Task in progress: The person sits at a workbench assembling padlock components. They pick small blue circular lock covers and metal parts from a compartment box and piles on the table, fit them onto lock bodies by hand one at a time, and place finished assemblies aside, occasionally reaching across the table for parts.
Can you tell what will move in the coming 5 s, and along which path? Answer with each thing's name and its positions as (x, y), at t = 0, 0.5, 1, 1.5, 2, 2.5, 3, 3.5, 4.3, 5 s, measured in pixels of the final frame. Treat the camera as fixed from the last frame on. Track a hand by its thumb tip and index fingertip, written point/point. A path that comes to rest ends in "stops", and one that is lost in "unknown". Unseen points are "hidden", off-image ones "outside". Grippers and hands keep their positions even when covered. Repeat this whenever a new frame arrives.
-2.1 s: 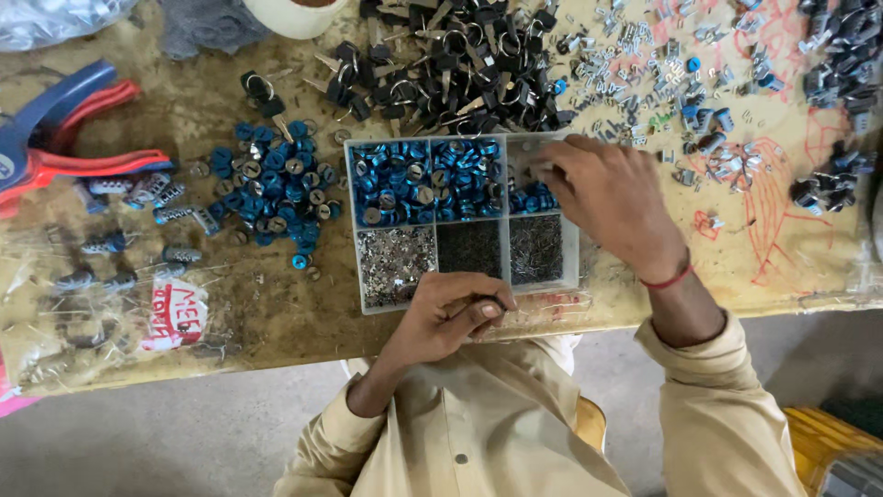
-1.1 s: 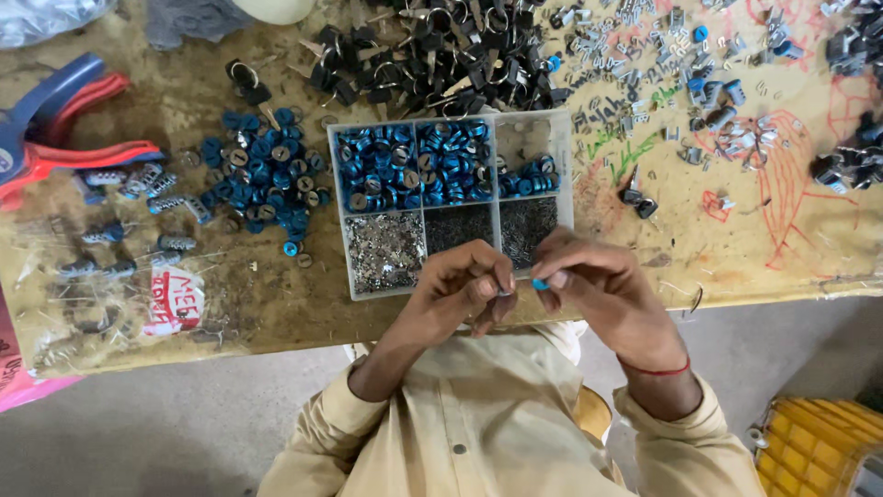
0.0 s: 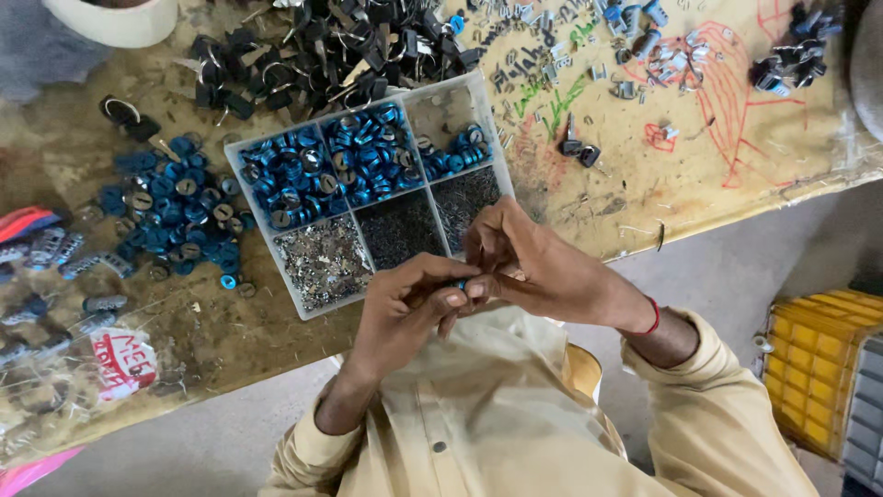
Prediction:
small metal lock cylinder: (453, 287) (462, 287) (456, 280) hidden hidden hidden (759, 28) (439, 260) (391, 290) (290, 262)
round blue lock cover: (459, 286) (469, 286) (461, 280) hidden hidden hidden (773, 32) (444, 260) (397, 288) (292, 258)
black-headed keys on a ring: (578, 148) (591, 149) (576, 178) (655, 138) (717, 107) (768, 82) (779, 52) (464, 261) hidden hidden
left hand: (459, 289)/(469, 272) (448, 285)/(471, 273) (451, 278)/(462, 266) (455, 296)/(463, 290) (355, 276)/(383, 212) (426, 262)/(440, 240) (446, 252)/(457, 221) (436, 264)/(441, 252) (382, 294)/(405, 276) (296, 272)/(282, 244)
right hand: (476, 284)/(486, 241) (574, 142)/(585, 129) (567, 179)/(559, 164) (488, 319)/(455, 274) (499, 69)/outside (764, 88)/(763, 74) (783, 37)/(794, 38) (476, 268)/(452, 249) (475, 281)/(415, 279) (366, 269)/(283, 251)

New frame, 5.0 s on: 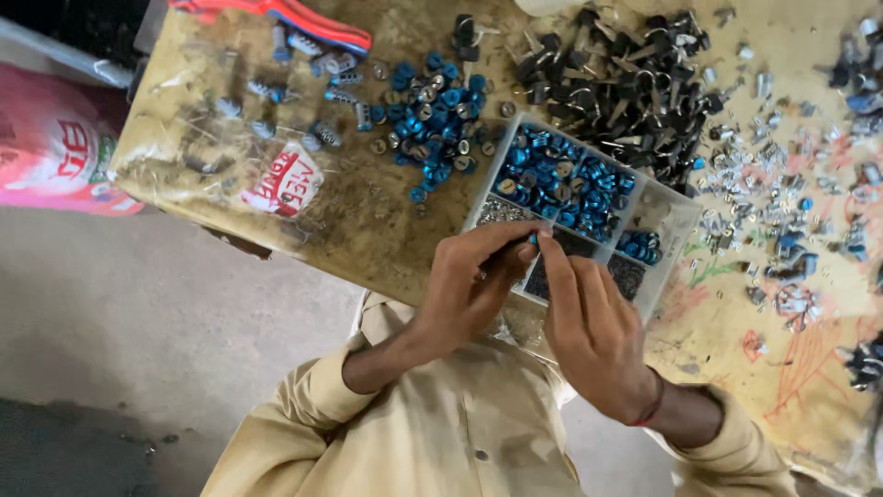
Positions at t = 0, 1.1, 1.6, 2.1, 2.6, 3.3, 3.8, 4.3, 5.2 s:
small metal lock cylinder: (528, 240) (471, 231) (570, 329) (588, 379) (575, 351) (562, 335) (560, 338) (568, 338) (572, 335)
black-headed keys on a ring: hidden (605, 217) (616, 323) (624, 404) (727, 396) (725, 359) (708, 339) (708, 336) (697, 319)
left hand: (522, 249)/(536, 225) (449, 229)/(488, 228) (570, 332)/(590, 317) (586, 378)/(592, 379) (572, 345)/(584, 349) (558, 329)/(574, 331) (555, 334)/(572, 334) (565, 331)/(577, 335) (568, 328)/(583, 332)
right hand: (568, 288)/(552, 232) (561, 195)/(562, 174) (600, 345)/(609, 331) (603, 392)/(630, 374) (715, 369)/(719, 369) (715, 351)/(713, 346) (700, 330)/(698, 337) (696, 324)/(693, 332) (702, 317)/(700, 317)

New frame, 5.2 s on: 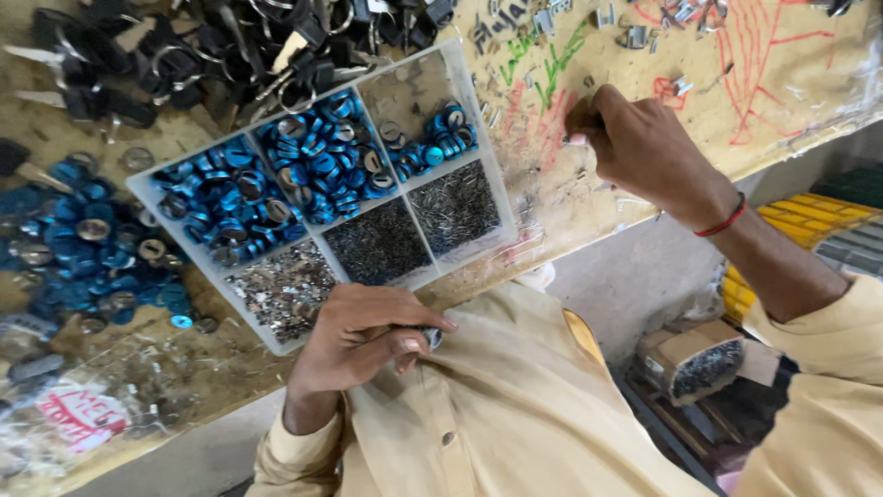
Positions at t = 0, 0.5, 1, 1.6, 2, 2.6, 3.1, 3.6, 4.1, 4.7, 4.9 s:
small metal lock cylinder: (430, 337) (425, 341) (432, 338) (431, 343) (431, 342) (442, 329) (470, 351) (465, 345) (439, 321) (440, 330) (441, 330)
black-headed keys on a ring: (586, 127) (636, 128) (652, 126) stops
left hand: (422, 332)/(440, 322) (417, 338)/(433, 327) (423, 337)/(439, 323) (423, 340)/(438, 331) (422, 340)/(438, 326) (432, 330)/(450, 317) (464, 351)/(482, 341) (455, 344)/(472, 331) (430, 320)/(446, 307) (429, 329)/(445, 315) (431, 328)/(445, 318)
right hand: (588, 125)/(587, 125) (615, 148)/(636, 148) (590, 176)/(588, 160) (571, 168)/(573, 159) (570, 167)/(571, 159) (584, 190)/(591, 184) (566, 254)/(563, 241) (603, 239)/(609, 239) (599, 171)/(597, 160) (628, 143)/(626, 139) (592, 160)/(592, 153)

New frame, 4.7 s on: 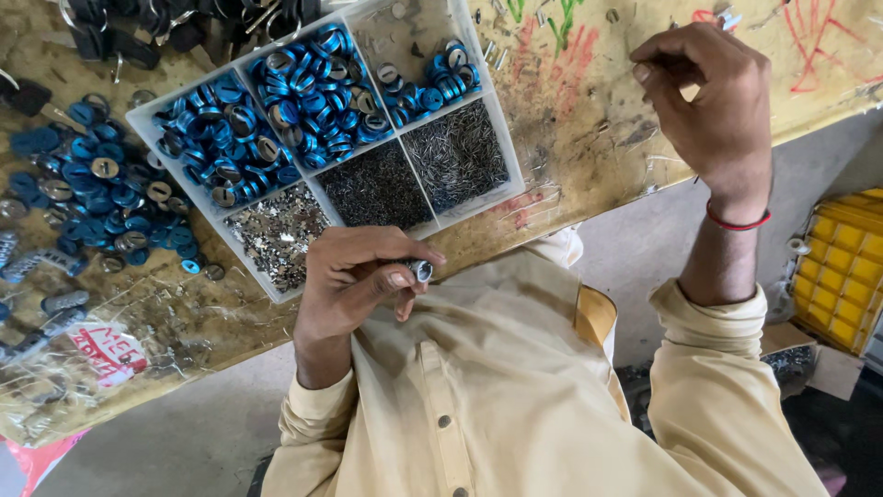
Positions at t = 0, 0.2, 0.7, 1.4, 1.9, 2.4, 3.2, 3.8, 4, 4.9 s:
small metal lock cylinder: (421, 271) (422, 272) (419, 277) (422, 287) (418, 294) (422, 294) (402, 342) (386, 347) (381, 351) (376, 353)
left hand: (408, 268)/(428, 256) (412, 269)/(428, 259) (411, 274)/(429, 262) (412, 282)/(431, 275) (408, 289)/(427, 283) (413, 290)/(434, 283) (395, 349)/(409, 332) (382, 359)/(395, 339) (380, 359)/(387, 342) (374, 362)/(389, 344)
right hand: (649, 68)/(645, 61) (606, 91)/(604, 81) (579, 100)/(600, 92) (515, 148)/(508, 137) (607, 105)/(605, 82) (607, 95)/(623, 80) (390, 220)/(378, 214) (391, 199)/(375, 203) (391, 193)/(384, 191) (357, 221)/(345, 209)

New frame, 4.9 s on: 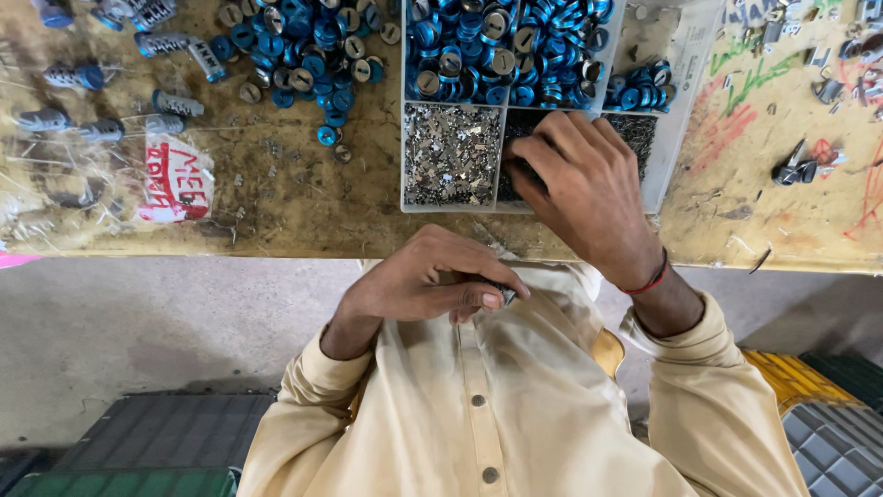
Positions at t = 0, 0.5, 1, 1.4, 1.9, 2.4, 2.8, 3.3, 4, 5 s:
small metal lock cylinder: (505, 294) (507, 295) (510, 295) (503, 294) (510, 299) (514, 319) (481, 321) (459, 321) (554, 277) (542, 249)
tiny metal lock part: hidden hidden hidden hidden hidden hidden hidden hidden (567, 271) (550, 247)
left hand: (501, 302)/(521, 291) (502, 302)/(522, 290) (504, 303)/(521, 291) (496, 304)/(516, 291) (503, 307)/(525, 298) (505, 328)/(524, 322) (474, 337)/(497, 324) (450, 332)/(474, 320) (540, 272)/(560, 234) (534, 250)/(547, 203)
right hand: (517, 172)/(521, 155) (519, 165)/(527, 153) (573, 162)/(562, 159) (562, 160)/(579, 137) (547, 163)/(573, 138) (398, 162)/(373, 148) (306, 170)/(294, 161) (363, 166)/(354, 148) (592, 274)/(578, 262) (570, 264)/(570, 244)

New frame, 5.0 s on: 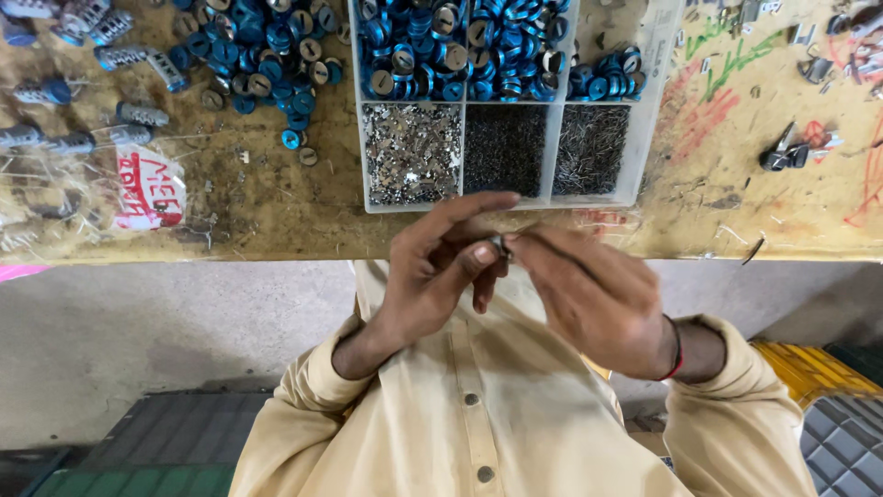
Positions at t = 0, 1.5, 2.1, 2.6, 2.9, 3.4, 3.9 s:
small metal lock cylinder: (498, 246) (529, 274) (528, 261) (539, 262) (537, 250) (514, 262) hidden
round blue lock cover: hidden (533, 275) (535, 263) (544, 265) (545, 251) (520, 262) hidden
black-headed keys on a ring: (784, 155) (784, 155) (784, 155) (798, 163) (726, 196) (574, 264) (533, 253)
left hand: (491, 246)/(502, 198) (517, 273)/(526, 253) (524, 260)/(540, 250) (532, 257)/(548, 254) (529, 243)/(548, 240) (508, 255)/(532, 254) (505, 274)/(520, 251)
right hand: (529, 260)/(523, 239) (542, 263)/(549, 259) (590, 263)/(589, 225) (778, 170)/(823, 166) (655, 238)/(670, 243) (575, 288)/(551, 258) (559, 286)/(539, 251)

